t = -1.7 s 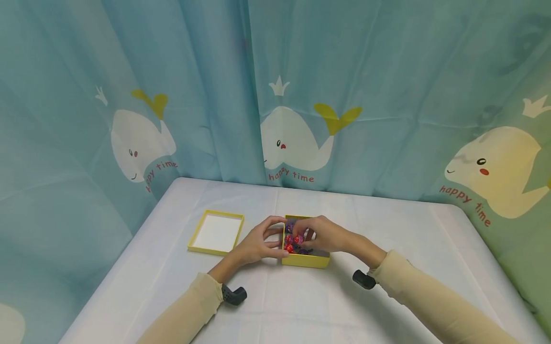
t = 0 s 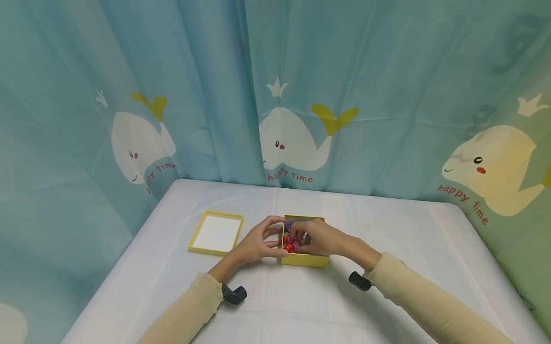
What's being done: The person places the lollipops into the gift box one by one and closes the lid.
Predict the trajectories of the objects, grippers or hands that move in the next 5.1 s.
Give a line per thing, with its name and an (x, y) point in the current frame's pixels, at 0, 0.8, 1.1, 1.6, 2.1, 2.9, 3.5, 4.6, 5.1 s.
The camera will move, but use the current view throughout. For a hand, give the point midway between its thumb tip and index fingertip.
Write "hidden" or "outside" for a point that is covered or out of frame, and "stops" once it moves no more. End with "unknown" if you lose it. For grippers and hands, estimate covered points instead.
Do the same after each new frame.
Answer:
left hand: (286, 237) (286, 237) (286, 236) (272, 226) (242, 216) (198, 208) (195, 217) (204, 224) (205, 216)
right hand: (294, 247) (298, 233) (296, 232) (283, 228) (265, 227) (239, 228) (234, 230) (234, 230) (236, 223)

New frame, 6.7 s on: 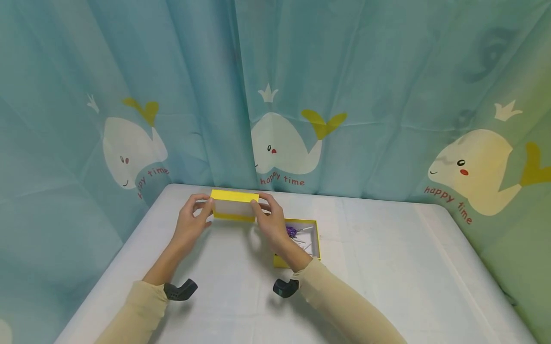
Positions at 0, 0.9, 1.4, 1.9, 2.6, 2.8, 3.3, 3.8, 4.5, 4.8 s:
yellow gift box lid: (234, 204) (235, 204) (243, 205) (253, 211) (275, 220) (284, 223) (297, 230) (298, 233) stops
left hand: (211, 199) (213, 202) (221, 211) (230, 219) (253, 230) (262, 233) (274, 238) (277, 240) (276, 244) (276, 244)
right hand: (253, 197) (254, 201) (263, 206) (274, 216) (296, 226) (305, 231) (318, 239) (320, 243) (317, 246) (317, 247)

